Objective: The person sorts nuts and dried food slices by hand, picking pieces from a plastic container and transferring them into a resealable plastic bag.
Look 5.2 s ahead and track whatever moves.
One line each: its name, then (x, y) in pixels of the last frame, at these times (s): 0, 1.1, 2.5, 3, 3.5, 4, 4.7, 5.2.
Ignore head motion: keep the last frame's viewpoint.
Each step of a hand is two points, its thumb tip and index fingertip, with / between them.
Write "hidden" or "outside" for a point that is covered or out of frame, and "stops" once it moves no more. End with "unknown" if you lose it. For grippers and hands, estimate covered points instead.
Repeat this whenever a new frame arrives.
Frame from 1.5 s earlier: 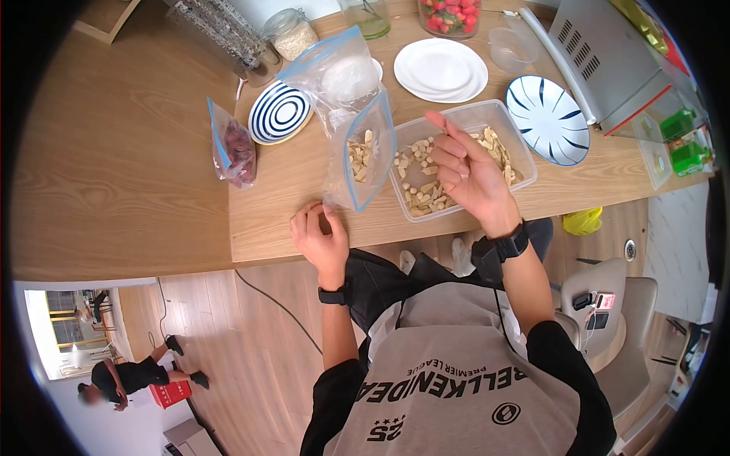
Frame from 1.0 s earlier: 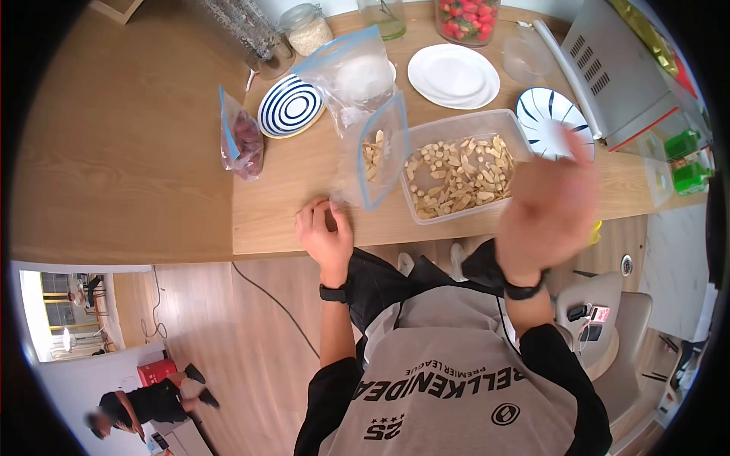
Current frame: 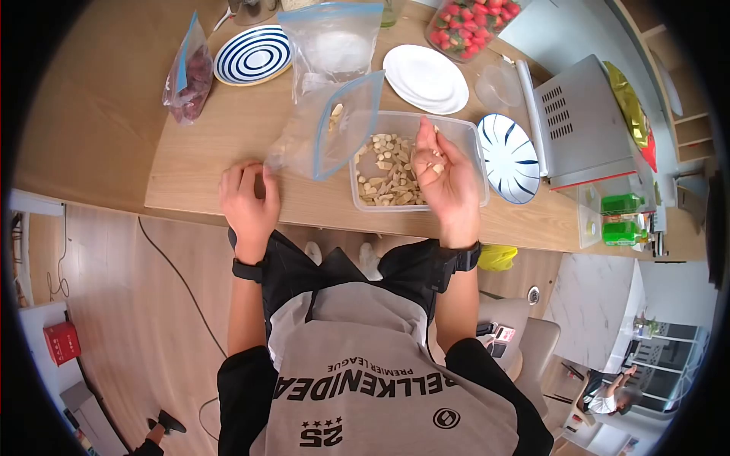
small bunch of pale dried slices: (437, 166) hidden (423, 151) (421, 147) (417, 143) (412, 137) (467, 163) (455, 167)
right hand: (442, 136)/(425, 121) (433, 119)/(434, 136) (428, 150)/(423, 126) (450, 133)/(452, 150) (417, 74)/(435, 111) (416, 111)/(396, 81) (467, 139)/(451, 115) (463, 140)/(444, 117)

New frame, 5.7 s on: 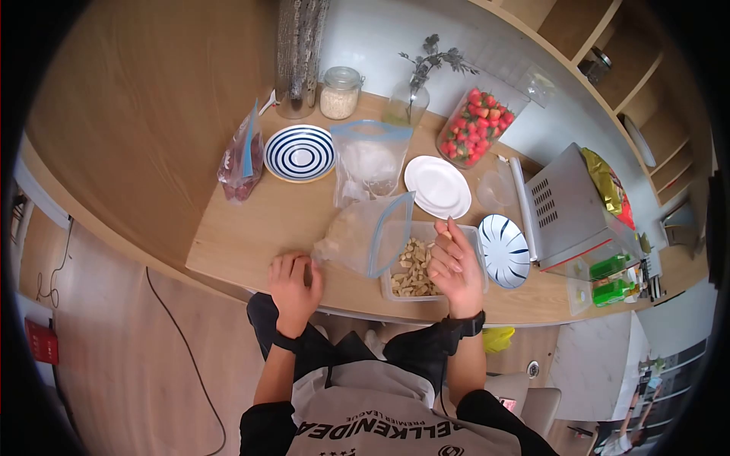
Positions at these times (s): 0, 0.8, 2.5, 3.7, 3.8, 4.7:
right hand: (454, 224)/(439, 223) (435, 215)/(424, 207) (422, 228)/(422, 254) (424, 211)/(411, 176) stops

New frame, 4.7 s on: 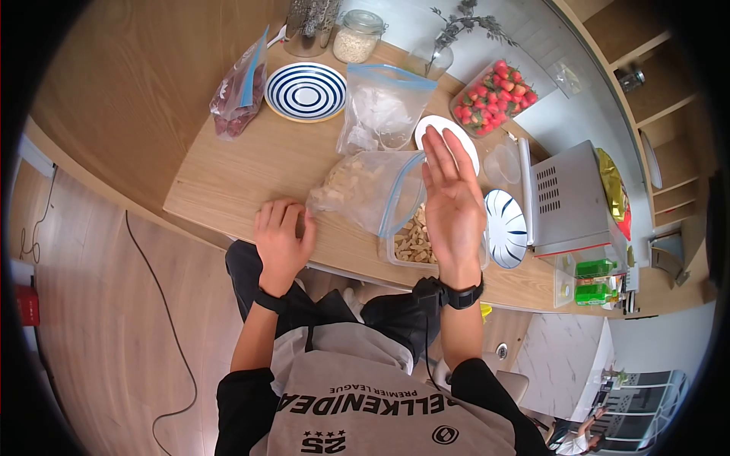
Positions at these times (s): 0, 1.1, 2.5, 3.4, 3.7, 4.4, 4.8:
thin pale dried slice: hidden hidden (441, 225) (466, 220) (482, 191) hidden hidden
right hand: (449, 175)/(443, 131) (435, 234)/(434, 217) (438, 227)/(434, 216) (461, 218)/(464, 208) (482, 200)/(487, 192) (537, 241)/(556, 234) (454, 215)/(459, 202)

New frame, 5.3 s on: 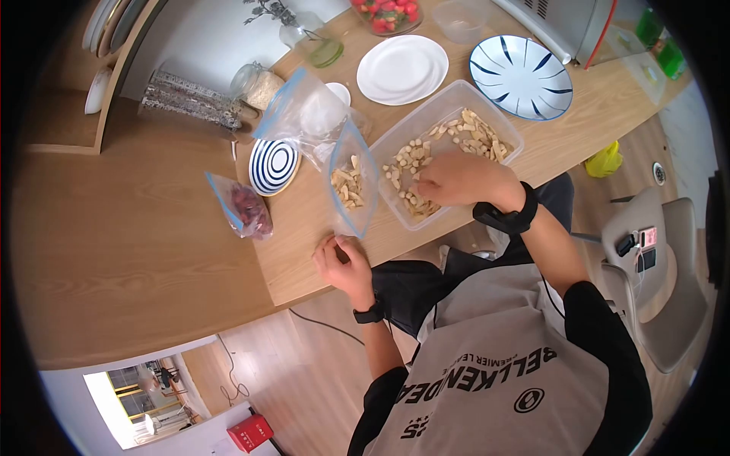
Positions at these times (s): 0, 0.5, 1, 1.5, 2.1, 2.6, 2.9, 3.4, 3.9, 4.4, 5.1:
small bunch of pale dried slices: hidden hidden (419, 169) (418, 161) (448, 130) (443, 123) (558, 92) (427, 150) (400, 153) (368, 157) (444, 166)
right hand: (421, 184)/(441, 187) (429, 191)/(426, 194) (425, 171)/(412, 170) (421, 151)/(410, 151) (443, 113)/(419, 113) (452, 104)/(440, 122) (539, 107)/(505, 134) (421, 139)/(402, 151) (425, 137)/(408, 152) (395, 175)/(393, 181) (447, 165)/(428, 131)

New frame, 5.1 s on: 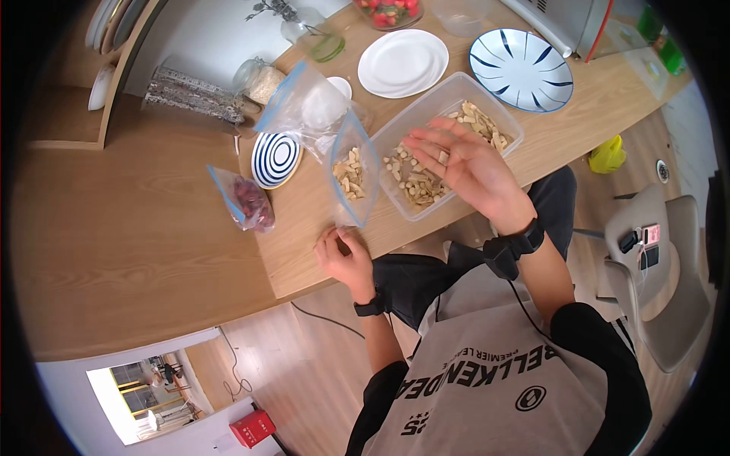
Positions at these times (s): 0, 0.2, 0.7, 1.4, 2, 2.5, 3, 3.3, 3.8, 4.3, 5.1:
small bunch of tan dried slices: hidden hidden hidden hidden hidden hidden hidden hidden (440, 132) (439, 126) (464, 118)
right hand: (446, 155)/(427, 122) (446, 157)/(430, 123) (439, 156)/(423, 124) (430, 151)/(419, 117) (367, 165)/(355, 124) (456, 126)/(447, 113) (466, 164)/(452, 147) (452, 160)/(448, 153) (443, 139)/(433, 136) (442, 133)/(432, 128) (446, 96)/(426, 102)

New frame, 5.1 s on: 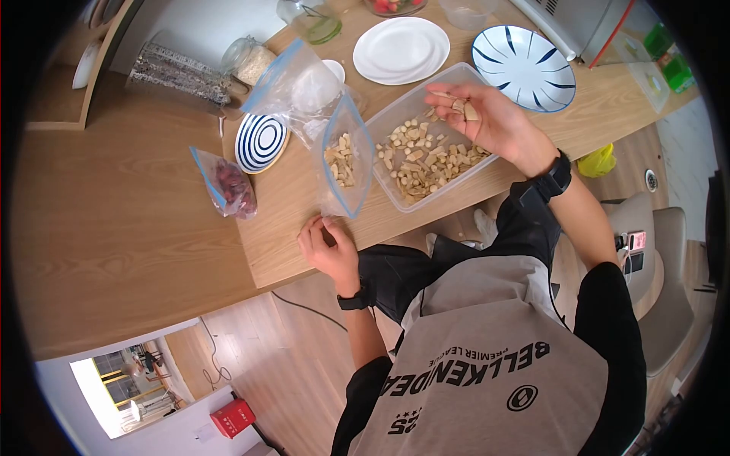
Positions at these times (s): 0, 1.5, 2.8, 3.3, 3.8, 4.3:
small bunch of tan dried slices: (465, 111) hidden hidden (440, 123) (439, 121) (450, 123)
right hand: (449, 86)/(427, 91) (350, 127)/(371, 137) (387, 134)/(382, 146) (440, 118)/(421, 105) (444, 120)/(421, 101) (439, 107)/(412, 102)

